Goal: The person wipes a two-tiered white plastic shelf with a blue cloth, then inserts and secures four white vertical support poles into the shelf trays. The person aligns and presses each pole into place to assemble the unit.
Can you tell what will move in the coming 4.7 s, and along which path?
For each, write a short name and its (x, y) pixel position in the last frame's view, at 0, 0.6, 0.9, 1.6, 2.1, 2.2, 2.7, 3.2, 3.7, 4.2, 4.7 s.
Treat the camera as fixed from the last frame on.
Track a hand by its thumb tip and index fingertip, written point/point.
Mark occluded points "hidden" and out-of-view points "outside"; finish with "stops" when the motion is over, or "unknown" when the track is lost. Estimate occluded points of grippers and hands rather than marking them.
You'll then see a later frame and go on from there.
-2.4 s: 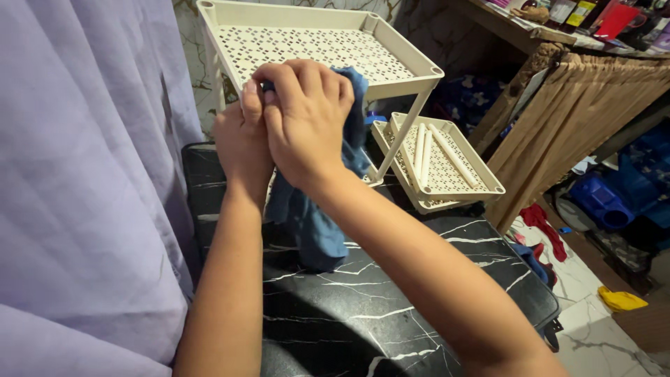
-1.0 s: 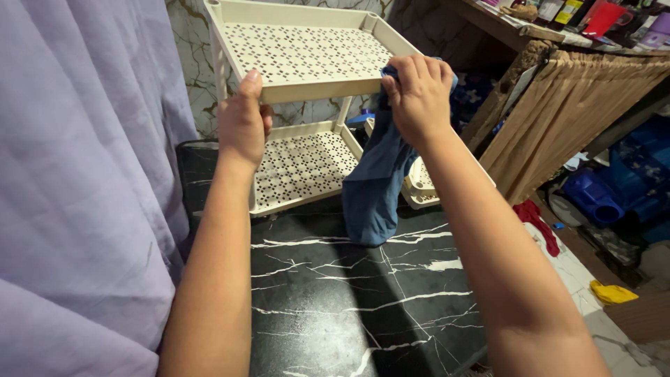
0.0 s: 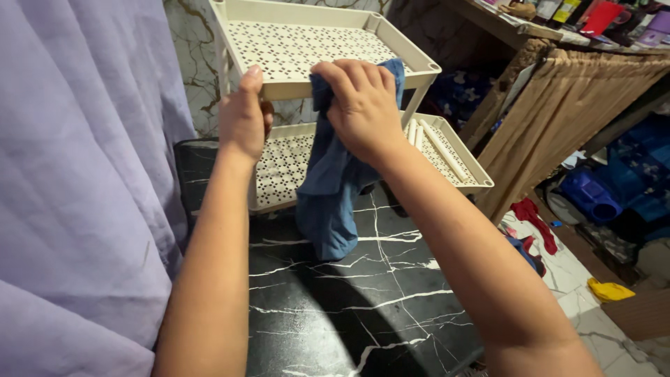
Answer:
two-tier white plastic shelf: (314, 105) (316, 107) (324, 110) (323, 112) (324, 119) (328, 115) (327, 115) (326, 114) (329, 112) (313, 117) (313, 117)
blue cloth: (333, 178) (394, 173) (452, 219) (397, 277) stops
left hand: (252, 70)/(273, 96) (247, 68)/(267, 92) (243, 68)/(262, 108) (237, 73)/(261, 108) (249, 82)/(275, 94) (251, 88)/(266, 95) (255, 93)/(269, 95) (256, 89)/(271, 94) (229, 86)/(273, 101) (186, 84)/(170, 70) (242, 95)/(253, 99)
right hand: (338, 102)/(318, 67) (430, 90)/(415, 67) (468, 141)/(444, 130) (302, 114)/(290, 71) (292, 102)/(291, 84) (296, 97)/(298, 80) (315, 91)/(312, 80) (319, 87)/(313, 78) (323, 89)/(321, 82) (341, 119)/(339, 109) (384, 107)/(386, 71)

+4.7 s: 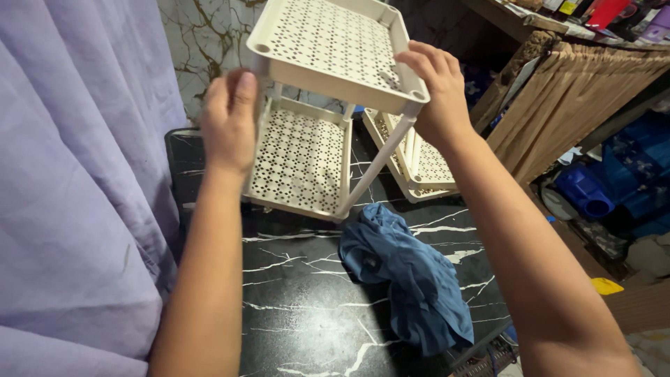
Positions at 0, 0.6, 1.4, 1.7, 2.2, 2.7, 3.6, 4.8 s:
two-tier white plastic shelf: (319, 105) (317, 105) (332, 102) (331, 100) (329, 95) (320, 101) (306, 111) (311, 123)
left hand: (244, 79)/(255, 83) (253, 69)/(267, 82) (300, 78)/(314, 94) (304, 76)/(320, 106) (302, 78)/(321, 116) (253, 82)/(232, 72) (256, 91)/(224, 67) (191, 60)/(187, 73)
right hand: (392, 97)/(398, 58) (424, 70)/(416, 37) (356, 88)/(357, 65) (356, 89)/(371, 77) (368, 88)/(375, 76) (385, 99)/(382, 88) (395, 116)/(401, 100) (482, 19)/(475, 23)

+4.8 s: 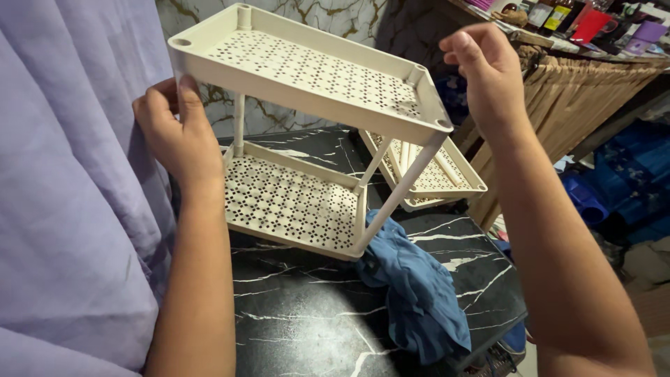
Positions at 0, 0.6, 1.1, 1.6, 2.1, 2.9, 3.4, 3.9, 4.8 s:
two-tier white plastic shelf: (301, 136) (297, 128) (309, 125) stops
left hand: (187, 81)/(183, 93) (195, 89)/(201, 92) (225, 91)/(239, 102) (224, 86)/(238, 98) (215, 81)/(239, 95) (212, 78)/(245, 96) (213, 79)/(236, 97) (207, 73)/(239, 91) (213, 55)/(239, 89)
right hand: (455, 38)/(449, 41) (378, 121)/(388, 93) (395, 108)/(396, 94) (391, 112)/(401, 98) (392, 110)/(401, 97) (416, 102)/(415, 99) (421, 111)/(421, 102) (421, 110)/(423, 104) (436, 97)/(423, 92)

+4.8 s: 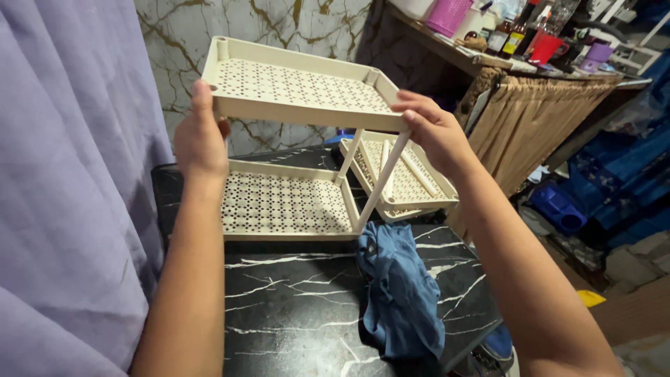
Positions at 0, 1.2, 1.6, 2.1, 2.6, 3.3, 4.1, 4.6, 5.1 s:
two-tier white plastic shelf: (295, 142) (251, 140) (257, 147) (248, 139) (303, 138) (276, 132) (276, 131) (271, 128) (261, 121)
left hand: (199, 86)/(225, 115) (357, 168)/(333, 124) (354, 173)/(349, 123) (371, 175)/(340, 116) (288, 139)/(258, 95) (258, 133)/(222, 112) (335, 168)/(333, 146) (331, 163)/(332, 144) (250, 130)/(265, 152)
right hand: (407, 114)/(396, 110) (367, 131)/(359, 109) (365, 141)/(356, 121) (367, 142)/(354, 116) (392, 127)/(389, 101) (356, 151)/(351, 111) (362, 129)/(347, 118) (353, 146)/(342, 121) (384, 161)/(384, 156)

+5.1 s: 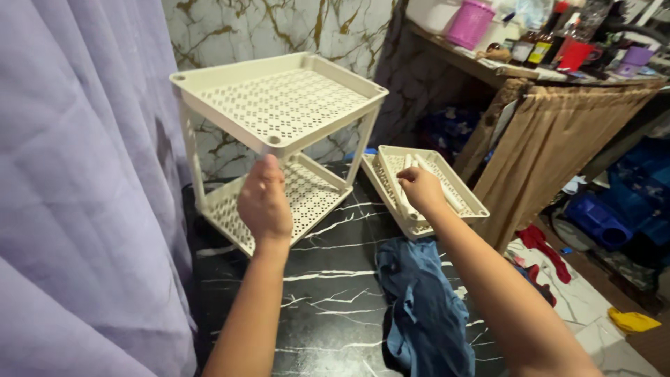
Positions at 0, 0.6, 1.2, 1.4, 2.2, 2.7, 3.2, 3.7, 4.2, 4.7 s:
two-tier white plastic shelf: (278, 149) (304, 162) (301, 163) (302, 163) (302, 163) (303, 163) (306, 163) (306, 163) (302, 162) (300, 162)
white plastic support pole: hidden (411, 182) (411, 186) (420, 191) (407, 37) (255, 74) (233, 73) (232, 74) (241, 78) (230, 79)
left hand: (268, 158)/(282, 177) (223, 150)/(251, 174) (221, 140)/(248, 164) (223, 143)/(249, 167) (229, 137)/(251, 168) (225, 140)/(249, 168) (218, 140)/(251, 168) (221, 140)/(248, 171) (219, 138)/(251, 162) (218, 137)/(252, 161)
right hand: (401, 181)/(401, 176) (409, 209)/(419, 195) (408, 205)/(420, 214) (421, 190)/(423, 195) (394, 53)/(398, 38) (234, 124)/(247, 104) (224, 125)/(231, 99) (222, 127)/(227, 101) (229, 126)/(228, 99) (229, 133)/(235, 110)

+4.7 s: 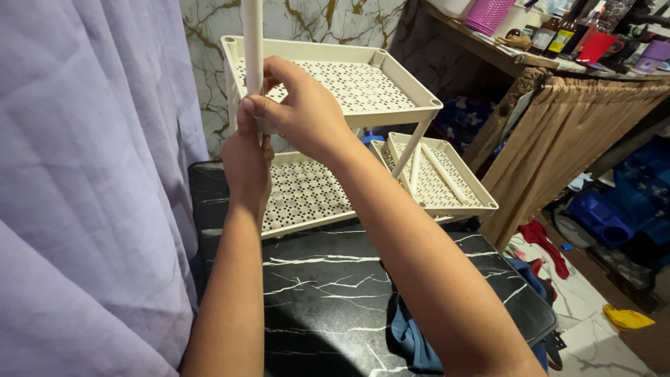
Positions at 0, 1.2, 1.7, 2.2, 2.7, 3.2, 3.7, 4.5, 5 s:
white plastic support pole: (443, 174) (443, 174) (443, 174) (443, 174) (434, 158) (432, 168) (469, 98) (499, 38) (499, 37)
right hand: (250, 105)/(256, 80) (385, 60)/(395, 37) (441, 171)/(450, 157) (423, 194)/(426, 182) (415, 203)/(437, 173) (448, 186)/(443, 172) (463, 140)/(473, 134) (453, 77)/(447, 83) (461, 75)/(451, 81)

